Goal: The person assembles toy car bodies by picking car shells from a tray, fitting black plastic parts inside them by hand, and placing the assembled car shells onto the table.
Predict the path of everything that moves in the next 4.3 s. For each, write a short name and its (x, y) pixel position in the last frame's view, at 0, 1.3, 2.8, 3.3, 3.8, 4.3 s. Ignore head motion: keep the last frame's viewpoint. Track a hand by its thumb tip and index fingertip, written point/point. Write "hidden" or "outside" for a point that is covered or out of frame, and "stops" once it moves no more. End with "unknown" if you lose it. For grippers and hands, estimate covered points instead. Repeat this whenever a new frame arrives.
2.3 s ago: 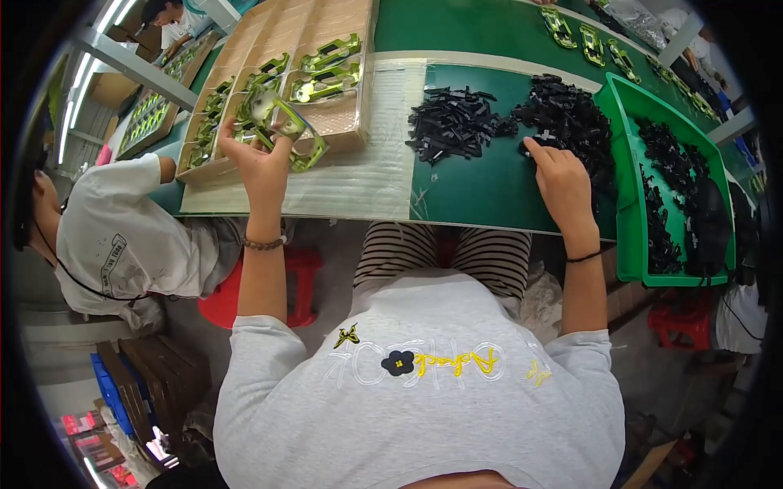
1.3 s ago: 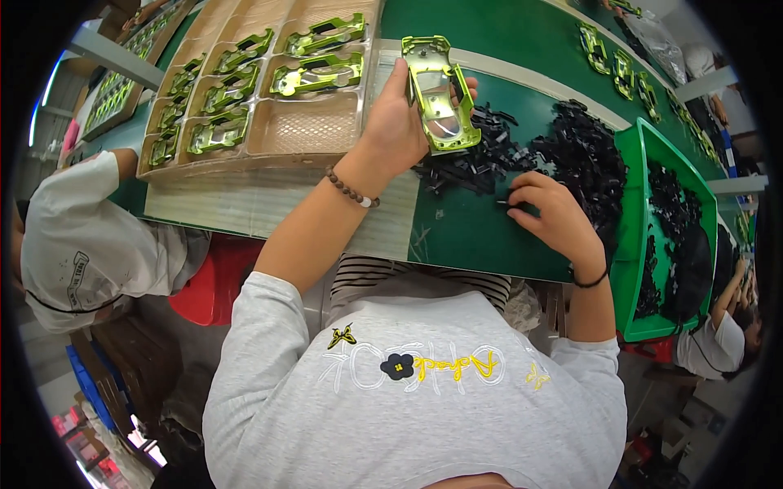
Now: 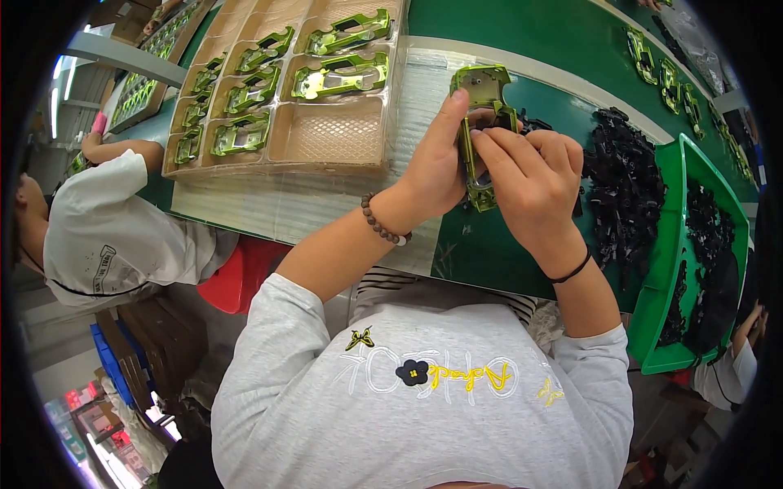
green toy car shell: (485, 134) (496, 151) (465, 136) (486, 174) (485, 183) (551, 79)
small black plastic part: (480, 126) (492, 125) (467, 113) (493, 147) (493, 153) hidden
thin black plastic strip: hidden hidden (551, 119) (494, 100) (492, 104) hidden
left hand: (460, 89)/(507, 110) (486, 123)/(487, 98) (434, 71)/(485, 84) (463, 97)/(513, 121) (466, 104)/(510, 128) (409, 69)/(385, 64)
right hand: (499, 159)/(484, 137) (500, 120)/(496, 102) (558, 117)/(558, 107) (520, 121)/(511, 105) (519, 121)/(514, 104) (585, 62)/(581, 45)

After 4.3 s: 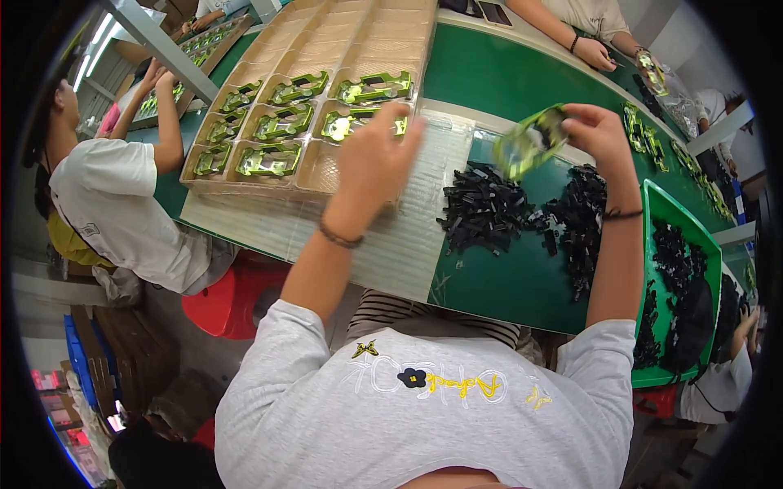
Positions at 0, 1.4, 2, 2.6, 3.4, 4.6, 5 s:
green toy car shell: (533, 142) (604, 115) stops
green toy car shell: (355, 125) (481, 175) (489, 186) (489, 186) (487, 194) (494, 206) (494, 207)
small black plastic part: hidden (556, 194) (489, 168) (487, 168) (486, 172) (497, 185) (496, 187)
left hand: (424, 128)/(402, 121) (458, 130)/(495, 140) (472, 153)/(498, 147) (472, 156)/(499, 148) (484, 173)/(487, 155) (495, 185)/(499, 168) (494, 186)/(498, 170)
right hand: (563, 125)/(560, 110) (553, 209)/(549, 188) (499, 195)/(493, 177) (495, 200)/(491, 177) (492, 187)/(499, 187) (506, 177)/(508, 149) (503, 181)/(506, 151)

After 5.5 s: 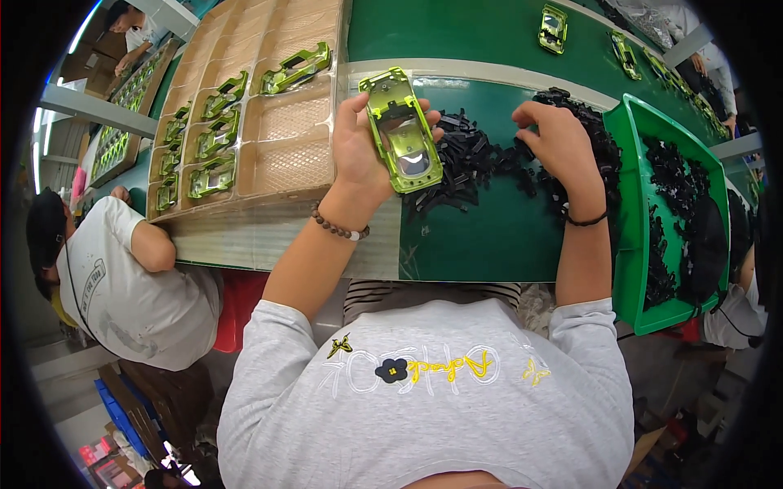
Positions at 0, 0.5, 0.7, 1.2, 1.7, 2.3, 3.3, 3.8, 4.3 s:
green toy car shell: (401, 131) (406, 136) (413, 143) (436, 176) (420, 189) (488, 18) (523, 29) stops
green toy car shell: (296, 70) (296, 70) (296, 70) (296, 70) (296, 70) (298, 72) (321, 51) (419, 106) (444, 138)
small black plastic part: (396, 115) (404, 118) (420, 125) (452, 156) (451, 164) hidden hidden hidden hidden
thin black plastic strip: hidden (480, 148) (467, 129) (451, 113) (464, 122) hidden hidden hidden hidden
left hand: (362, 93)/(409, 90) (374, 92)/(422, 98) (387, 95)/(437, 104) (421, 110)/(471, 130) (444, 114)/(447, 124) (302, 59)/(307, 73) (313, 64)/(316, 51) (379, 71)/(440, 87) (423, 109)/(447, 94)
right hand: (523, 132)/(520, 119) (492, 154)/(485, 141) (482, 140)/(473, 127) (473, 124)/(465, 112) (473, 129)/(463, 119) (518, 29)/(519, 35) (547, 145)/(525, 129) (527, 132)/(515, 121) (457, 152)/(445, 129)

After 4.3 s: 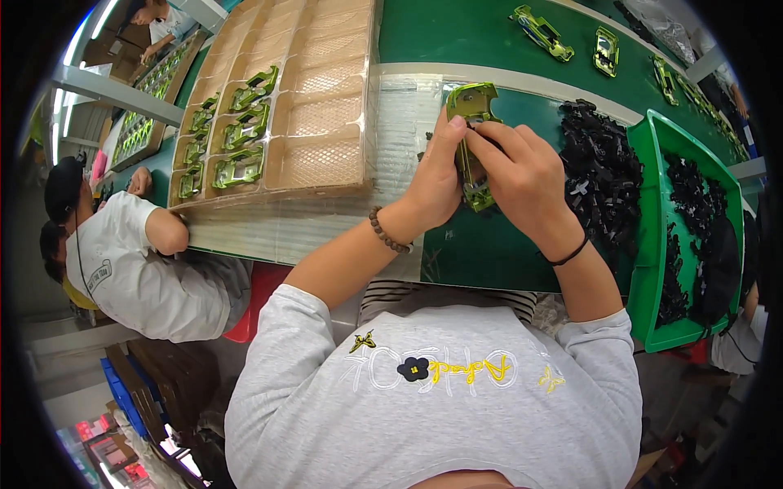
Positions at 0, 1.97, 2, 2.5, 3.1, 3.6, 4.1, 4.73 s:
green toy car shell: (473, 144) (441, 135) (434, 130) (429, 123) (442, 134) (473, 167) (484, 189) (478, 195)
small black plastic part: (471, 126) (434, 120) (428, 116) (425, 105) (443, 114) (479, 149) (491, 171) (493, 176)
thin black plastic strip: hidden hidden hidden hidden (507, 149) (525, 129) (494, 127) hidden
left hand: (455, 114)/(478, 101) (437, 110)/(444, 97) (425, 103)/(439, 95) (394, 86)/(439, 82) (424, 97)/(447, 98) (459, 116)/(493, 128) (473, 127)/(504, 151) (484, 136)/(498, 156)
right hand: (485, 158)/(475, 135) (514, 139)/(508, 130) (519, 154)/(515, 146) (503, 187)/(501, 169) (514, 154)/(502, 142) (527, 123)/(515, 118) (513, 140)/(505, 125) (531, 123)/(536, 108)

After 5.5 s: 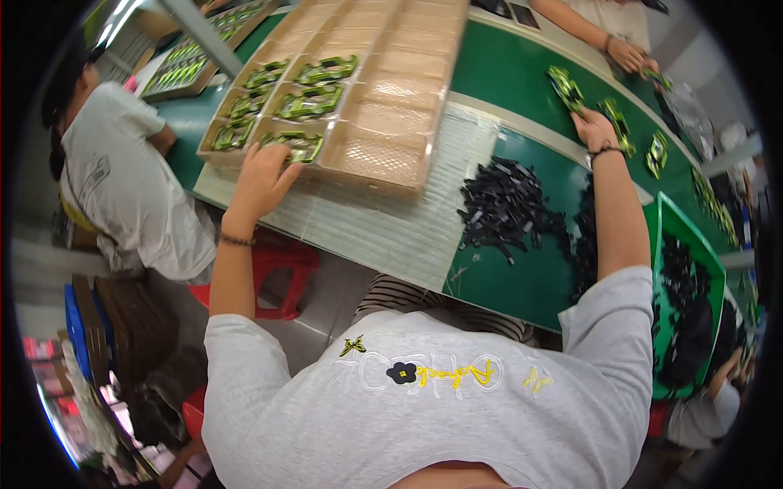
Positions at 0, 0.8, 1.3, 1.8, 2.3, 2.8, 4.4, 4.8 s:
green toy car shell: (292, 147) (263, 164) (301, 133) (482, 151) (483, 159) (499, 175) (471, 169) (494, 212)
small black plastic part: hidden hidden hidden (489, 177) (500, 186) (494, 158) (474, 155) hidden
thin black plastic strip: hidden hidden hidden hidden hidden hidden (493, 219) (505, 164)
left hand: (278, 190)/(268, 180) (255, 159)/(255, 171) (294, 121)/(291, 97) (451, 112)/(497, 132) (451, 120)/(502, 147) (470, 142)/(509, 156) (470, 143)/(476, 129) (498, 188)/(496, 182)
right hand: (542, 88)/(537, 90) (565, 229)/(560, 216) (561, 227)/(555, 219) (507, 187)/(501, 175) (506, 194)/(506, 179) (499, 188)/(498, 167) (501, 226)/(498, 216) (522, 182)/(516, 166)

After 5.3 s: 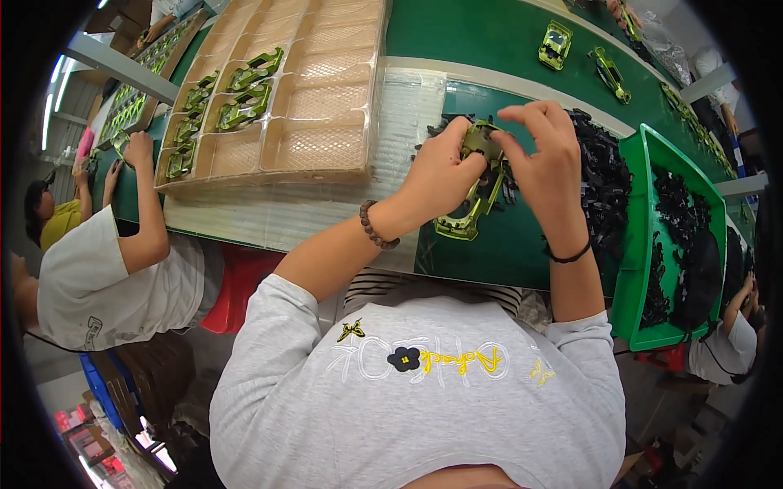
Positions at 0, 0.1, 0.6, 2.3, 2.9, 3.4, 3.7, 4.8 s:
green toy car shell: (473, 181) (470, 193) (451, 192) (510, 31) (534, 36) stops
green toy car shell: (243, 108) (243, 108) (243, 108) (251, 107) (212, 93) (438, 69) (469, 127) (475, 143)
small black plastic part: hidden hidden hidden hidden (530, 184) (506, 142) (467, 128) (478, 126)
left hand: (479, 157)/(475, 149) (485, 164)/(478, 152) (482, 158)/(475, 150) (239, 124)/(241, 110) (211, 101)/(203, 90) (383, 29)/(456, 43) (445, 84)/(483, 95) (468, 119)/(471, 100)
right hand: (509, 131)/(503, 112) (502, 151)/(494, 132) (501, 145)/(488, 127) (521, 39)/(522, 43) (538, 193)/(535, 179) (509, 163)/(507, 127) (490, 149)/(478, 125) (492, 133)/(503, 101)

